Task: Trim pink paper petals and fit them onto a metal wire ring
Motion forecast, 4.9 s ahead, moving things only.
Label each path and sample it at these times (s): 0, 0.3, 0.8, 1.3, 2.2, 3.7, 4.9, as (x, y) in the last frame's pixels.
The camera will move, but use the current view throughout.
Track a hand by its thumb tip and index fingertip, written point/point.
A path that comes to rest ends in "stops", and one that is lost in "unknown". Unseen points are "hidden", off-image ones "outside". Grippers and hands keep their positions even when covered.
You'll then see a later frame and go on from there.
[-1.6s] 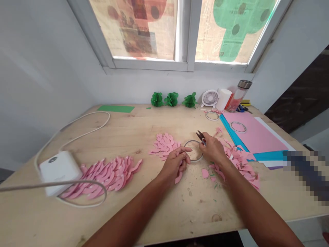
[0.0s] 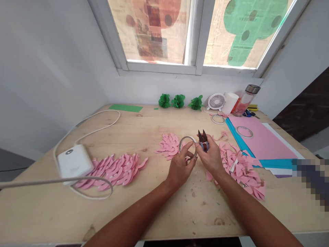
small dark thread snips: (203, 140) (205, 139) (208, 137) (203, 142) (197, 139) (197, 138) (195, 140)
left hand: (197, 159)/(195, 143) (196, 158)/(196, 143) (193, 153)/(193, 145) (191, 149)/(190, 142) (192, 150)/(191, 145) stops
right hand: (197, 145)/(197, 137) (198, 144)/(198, 136) (204, 137)/(201, 133) (204, 137)/(193, 138) (198, 141)/(192, 146) (197, 142)/(191, 140) (195, 144)/(190, 142)

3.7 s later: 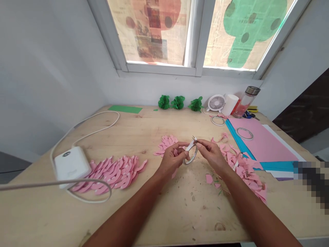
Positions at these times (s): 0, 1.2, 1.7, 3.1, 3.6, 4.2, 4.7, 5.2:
right hand: (197, 144)/(191, 143) (195, 147)/(190, 144) (195, 147)/(190, 144) (194, 148)/(189, 144) (194, 148)/(188, 144) (194, 148)/(188, 146) (195, 148)/(190, 150) (195, 147)/(189, 149)

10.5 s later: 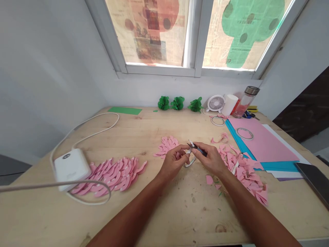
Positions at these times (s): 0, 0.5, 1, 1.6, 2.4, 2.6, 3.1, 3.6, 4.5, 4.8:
small dark thread snips: (197, 148) (197, 147) (197, 148) (198, 146) (197, 148) (197, 148) (196, 148) (196, 148) (198, 147) (205, 141)
thin silvery-white ring: (190, 157) (190, 157) (190, 157) (188, 155) (187, 154) (187, 154) (187, 154) (188, 154) (189, 155) (187, 150)
right hand: (193, 151)/(189, 144) (193, 150)/(189, 150) (193, 150)/(188, 146) (194, 150)/(190, 146) (194, 151)/(189, 147) (194, 151)/(190, 147) (193, 151)/(188, 150) (193, 151)/(189, 149) (196, 148)/(195, 146) (204, 142)/(202, 140)

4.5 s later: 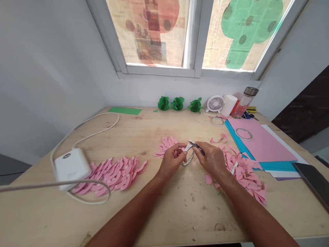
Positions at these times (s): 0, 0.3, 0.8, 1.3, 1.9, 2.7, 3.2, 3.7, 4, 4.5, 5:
small dark thread snips: (197, 147) (204, 141) (213, 135) (211, 137) (193, 149) (189, 153) stops
thin silvery-white ring: (188, 155) (186, 150) (202, 145) (203, 146) stops
left hand: (189, 153)/(190, 147) (189, 152)/(188, 144) (211, 151)/(213, 144) (211, 151)/(211, 145) (182, 147)/(182, 143) (183, 149)/(183, 148) (183, 150)/(182, 151) (183, 151)/(182, 152) (183, 151)/(181, 152) (180, 150)/(179, 145) (181, 152)/(182, 147)
right hand: (196, 148)/(194, 145) (203, 142)/(201, 140) (211, 137)/(211, 134) (209, 139)/(208, 134) (191, 152)/(191, 146) (188, 157)/(188, 152) stops

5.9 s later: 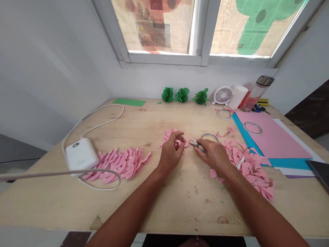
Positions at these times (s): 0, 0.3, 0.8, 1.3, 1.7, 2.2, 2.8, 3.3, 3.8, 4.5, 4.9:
small dark thread snips: (197, 145) (198, 145) (193, 149) (193, 149) (193, 149) (193, 149) (193, 149) (198, 145) (204, 140) (206, 141) hidden
right hand: (196, 148)/(197, 146) (196, 147)/(198, 145) (193, 152)/(194, 148) (192, 152)/(193, 149) (192, 153)/(192, 149) (192, 152)/(193, 150) (192, 152)/(193, 150) (196, 148)/(197, 145) (203, 143)/(205, 141) (204, 139)/(204, 137) (197, 146)/(192, 145)

